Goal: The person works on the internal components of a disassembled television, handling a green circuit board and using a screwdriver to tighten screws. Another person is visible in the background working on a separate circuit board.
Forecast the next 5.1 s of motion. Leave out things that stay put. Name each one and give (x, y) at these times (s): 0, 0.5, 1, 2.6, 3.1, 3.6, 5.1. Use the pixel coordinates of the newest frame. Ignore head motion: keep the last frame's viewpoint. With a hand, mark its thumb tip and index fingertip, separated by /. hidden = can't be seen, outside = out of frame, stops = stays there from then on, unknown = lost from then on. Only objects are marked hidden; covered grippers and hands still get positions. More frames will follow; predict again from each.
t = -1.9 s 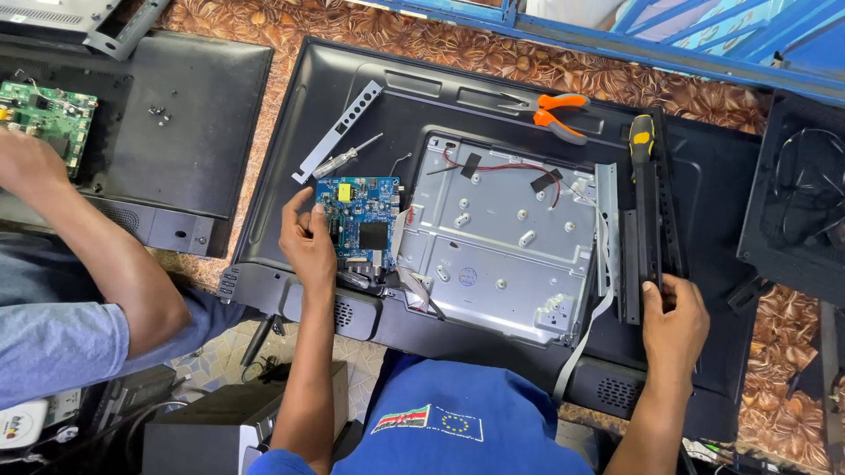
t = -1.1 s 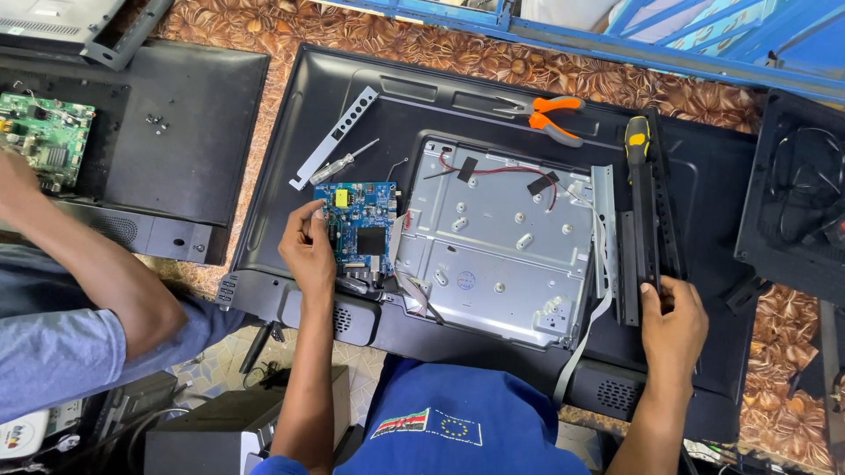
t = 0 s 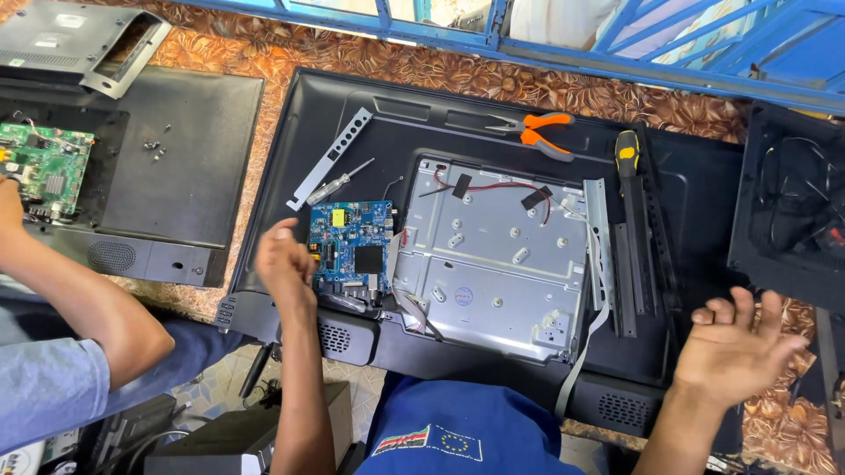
blue circuit board: (351, 244) (350, 239) (352, 239) (361, 238) (363, 236) (363, 236) (337, 222)
left hand: (289, 235)/(293, 223) (333, 228)/(343, 225) (335, 229)/(343, 225) (334, 229)/(341, 224) (334, 228)/(341, 220) (334, 224)/(341, 220) (324, 202)/(316, 190)
right hand: (800, 343)/(767, 299) (786, 338)/(760, 305) (780, 334)/(758, 312) unknown

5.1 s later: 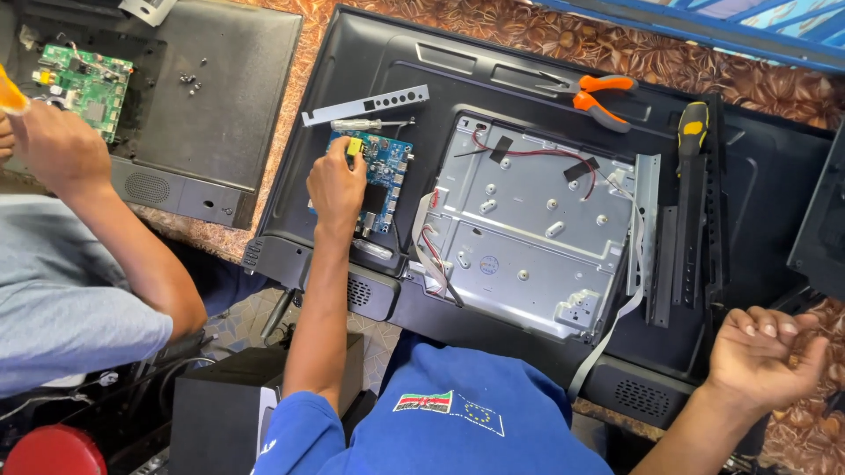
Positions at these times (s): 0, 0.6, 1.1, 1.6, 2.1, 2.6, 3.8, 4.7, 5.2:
left hand: (356, 155)/(349, 142) (367, 156)/(368, 146) (470, 149)/(460, 143) (463, 165)/(455, 162) (474, 145)/(463, 150) (471, 135)/(461, 150) (399, 97)/(417, 120) (406, 100)/(421, 123) (410, 101)/(425, 124)
right hand: (820, 338)/(809, 324) (826, 348)/(817, 332) (837, 232)/(822, 225) (756, 207)/(751, 202) (745, 207)/(738, 204) (736, 209)/(726, 204) (687, 202)/(678, 206) (638, 209)/(636, 211) (635, 213)/(630, 215)

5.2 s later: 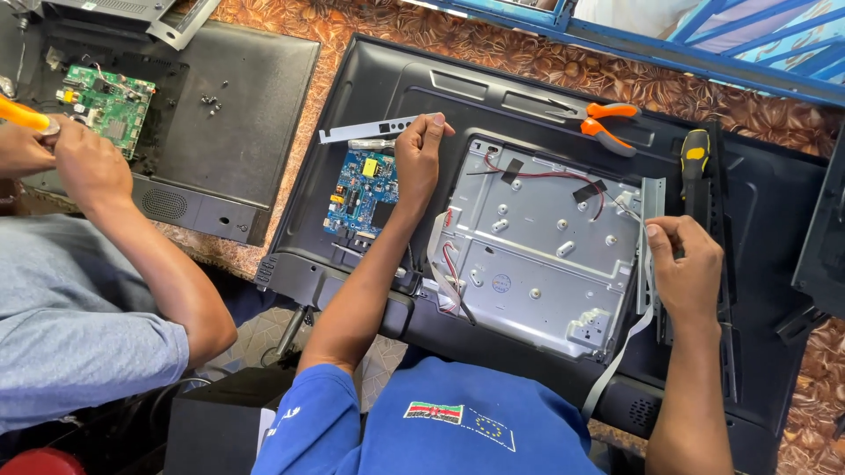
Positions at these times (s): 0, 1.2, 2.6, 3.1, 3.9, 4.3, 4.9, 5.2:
right hand: (654, 226)/(648, 228) (651, 231)/(645, 230) (649, 232)/(642, 231) (650, 234)/(642, 230) (641, 232)/(634, 229) (639, 232)/(634, 230) stops

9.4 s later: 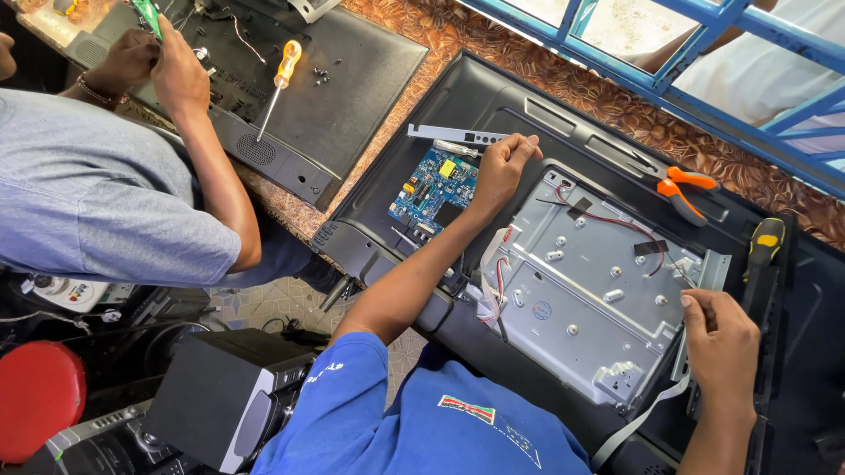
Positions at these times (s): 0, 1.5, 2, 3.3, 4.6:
left hand: (535, 139)/(539, 161) (375, 88)/(395, 105) (275, 37)/(290, 54) (150, 54)/(181, 77) (166, 72)/(194, 88)
right hand: (691, 301)/(686, 297) (775, 413)/(764, 403) (783, 416)/(774, 407) (762, 405)/(754, 402) (752, 400)/(747, 399)

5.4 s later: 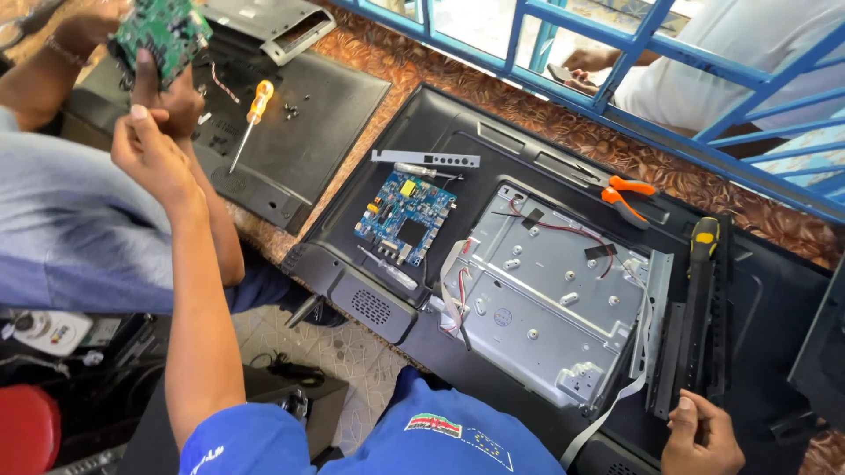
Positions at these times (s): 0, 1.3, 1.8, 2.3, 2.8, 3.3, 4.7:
green circuit board: (161, 34) (137, 65) (234, 56) (314, 61) (509, 132) (550, 229) (589, 291)
left hand: (134, 109)/(162, 124) (198, 48)/(197, 30) (257, 45)/(261, 26) (292, 52)/(274, 56) (365, 100)/(350, 103) (532, 234)/(513, 241) (594, 293)/(566, 295)
right hand: (691, 400)/(685, 392) (575, 358)/(572, 351) (579, 363)/(574, 357) (577, 361)/(574, 354) (575, 362)/(571, 356) (537, 363)/(533, 355) (562, 360)/(579, 354)

